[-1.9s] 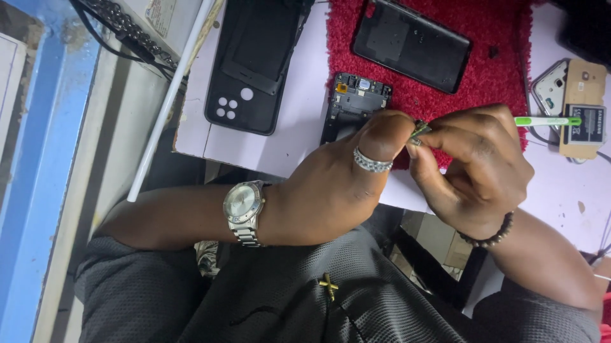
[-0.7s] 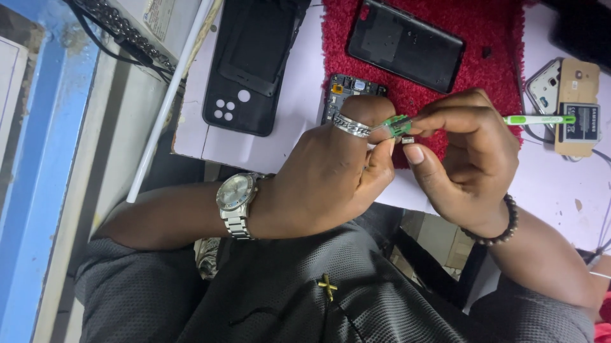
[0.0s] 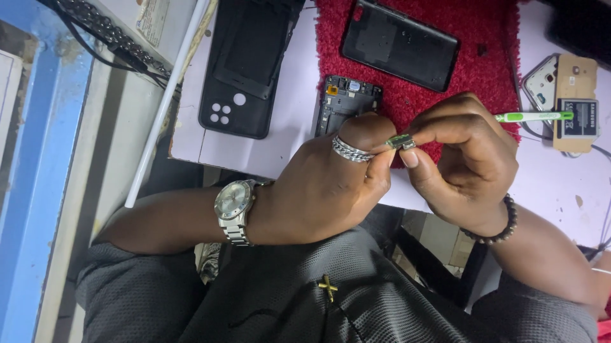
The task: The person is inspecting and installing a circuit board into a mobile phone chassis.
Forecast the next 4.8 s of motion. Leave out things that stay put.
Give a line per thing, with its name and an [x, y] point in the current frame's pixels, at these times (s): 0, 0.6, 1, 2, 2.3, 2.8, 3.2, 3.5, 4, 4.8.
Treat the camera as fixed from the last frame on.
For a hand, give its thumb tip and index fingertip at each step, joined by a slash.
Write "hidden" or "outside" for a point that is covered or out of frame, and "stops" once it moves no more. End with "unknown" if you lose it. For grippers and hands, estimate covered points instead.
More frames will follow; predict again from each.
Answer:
green circuit board: [399, 141] [385, 115] [388, 116] [417, 158] [421, 188] [431, 190] [427, 170] [417, 154] [413, 160] [400, 130]
small square silver and black camera module: [408, 145] [417, 115] [422, 110] hidden hidden hidden hidden hidden hidden [442, 134]
left hand: [385, 155]/[388, 134] [379, 145]/[382, 101] [373, 148]/[384, 99] [388, 168]/[415, 143] [417, 190]/[444, 186] [416, 194]/[419, 198] [399, 170]/[429, 155] [408, 174]/[424, 142] [410, 176]/[424, 146] [402, 153]/[389, 133]
right hand: [405, 146]/[413, 136] [420, 120]/[426, 112] [424, 114]/[431, 108] [432, 149]/[453, 141] [448, 180]/[471, 162] [446, 175]/[515, 178] [440, 171]/[498, 143] [432, 161]/[486, 128] [439, 151]/[458, 123] [439, 145]/[453, 122]

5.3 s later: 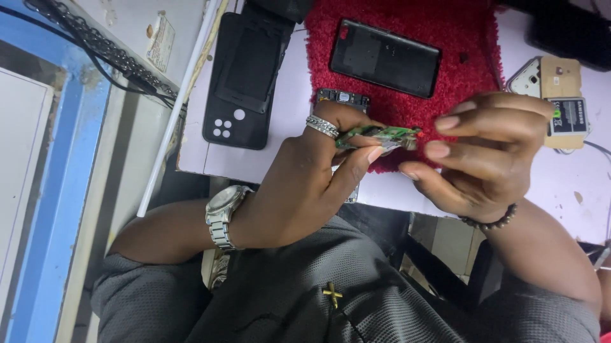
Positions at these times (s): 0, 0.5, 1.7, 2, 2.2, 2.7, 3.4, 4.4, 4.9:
green circuit board: [382, 139] [380, 143] [369, 128] [372, 130] [375, 133] [376, 136] [368, 128] [366, 129] [366, 123]
small square silver and black camera module: [411, 144] [404, 153] [393, 113] [395, 117] [395, 118] [397, 121] [395, 123] hidden hidden
left hand: [370, 152]/[366, 131] [372, 156]/[370, 132] [371, 149]/[365, 117] [378, 156]/[371, 116] [379, 160]/[371, 118] [381, 162]/[374, 120] [365, 142]/[362, 118] [361, 144]/[358, 117] [357, 135]/[356, 106]
right hand: [402, 167]/[436, 148] [417, 172]/[418, 164] [388, 124]/[401, 130] [389, 125]/[399, 128] [391, 127]/[400, 130] [394, 129]/[405, 131] [397, 124]/[408, 117] [415, 112]/[428, 118] [389, 109]/[408, 103]

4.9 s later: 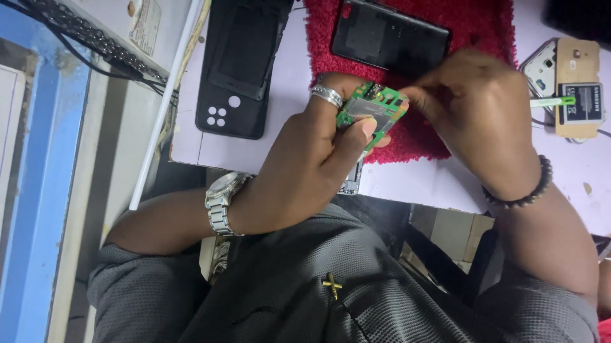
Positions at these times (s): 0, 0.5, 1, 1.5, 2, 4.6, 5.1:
green circuit board: [372, 111] [412, 120] [425, 124] [423, 127] [420, 129] hidden hidden
tiny black camera module with flex connector: hidden [416, 132] [411, 146] [414, 153] hidden hidden [391, 235]
left hand: [362, 124]/[361, 92] [393, 154]/[408, 123] [383, 169]/[417, 133] [396, 174]/[418, 137] [419, 188]/[397, 166] unknown
right hand: [397, 94]/[416, 88] [478, 96]/[455, 92] [437, 129]/[441, 121] [433, 137]/[436, 129] [426, 141]/[425, 135] [395, 276]/[374, 237] [388, 274]/[370, 255]

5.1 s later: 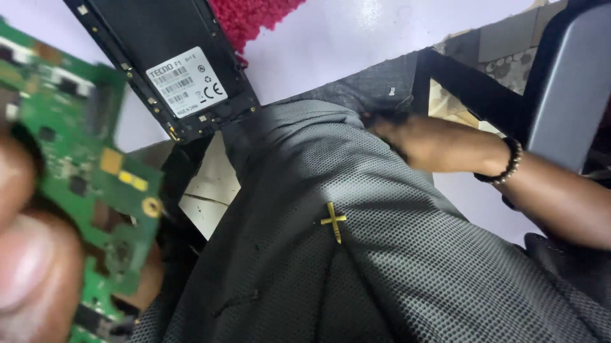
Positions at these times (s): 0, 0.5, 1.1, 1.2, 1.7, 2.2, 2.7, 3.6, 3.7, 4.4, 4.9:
green circuit board: hidden [256, 126] [203, 84] [202, 79] [207, 74] [226, 56] [231, 64] [239, 64] [237, 64] [242, 74] [251, 77]
tiny black camera module with flex connector: [391, 91] hidden hidden hidden [339, 1] [292, 48] [297, 54] [281, 78] [282, 80] [280, 87] [269, 93]
right hand: [402, 144]/[372, 131] [403, 92]/[391, 80] [396, 94]/[387, 85] [392, 102]/[383, 97] outside [336, 40]/[340, 14] [339, 44]/[352, 17] [332, 64]/[332, 54] [331, 62]/[332, 53] [337, 67]/[333, 58] [332, 77]/[325, 66]

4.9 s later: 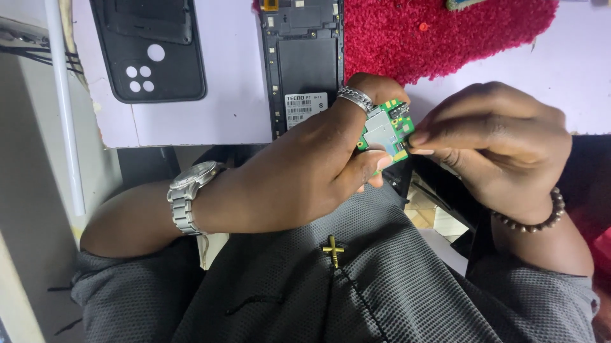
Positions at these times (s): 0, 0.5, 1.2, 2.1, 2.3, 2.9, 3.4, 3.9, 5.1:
green circuit board: [385, 132] [390, 139] [392, 142] [392, 146] [391, 147] [390, 130] [433, 170] [387, 129] [369, 61]
tiny black camera module with flex connector: [406, 144] [411, 151] [412, 154] [410, 159] [408, 159] hidden hidden [421, 131] [415, 38]
left hand: [384, 156]/[400, 112] [385, 162]/[405, 111] [388, 168]/[407, 116] [388, 170]/[409, 122] [388, 169]/[405, 124] [395, 157]/[403, 107] [387, 189]/[438, 161] [390, 154]/[396, 103] [387, 106]/[375, 22]
right hand: [426, 146]/[420, 140] [433, 150]/[424, 148] [448, 151]/[423, 153] [439, 154]/[426, 158] [433, 157]/[425, 157] [433, 145]/[431, 113] [428, 170]/[434, 155] [423, 149]/[424, 127] [412, 68]/[423, 62]

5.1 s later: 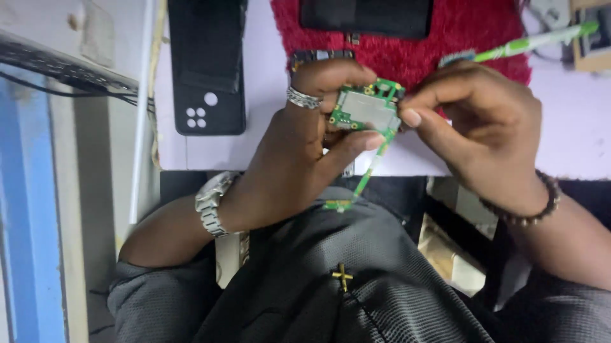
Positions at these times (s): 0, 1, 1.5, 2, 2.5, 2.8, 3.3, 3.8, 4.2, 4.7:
green circuit board: [368, 109] [366, 79] [369, 81] [381, 88] [396, 95] [374, 90] [373, 89] [381, 98] [382, 103] [373, 94]
tiny black camera module with flex connector: [400, 94] hidden hidden hidden hidden [403, 74] [401, 71] [405, 79] [408, 85] [404, 79]
left hand: [380, 140]/[369, 83] [364, 101]/[372, 70] [374, 113]/[366, 50] [379, 126]/[377, 63] [385, 133]/[384, 75] [378, 119]/[374, 53] [376, 117]/[376, 51] [384, 129]/[384, 60] [384, 134]/[383, 68] [377, 121]/[375, 57]
right hand: [402, 115]/[410, 111] [396, 87]/[409, 71] [396, 84]/[394, 87] [396, 89]/[402, 93] [401, 94]/[410, 100] [405, 80]/[405, 81] [397, 83]/[399, 48] [401, 93]/[401, 61] [398, 95]/[396, 57] [399, 92]/[406, 37]

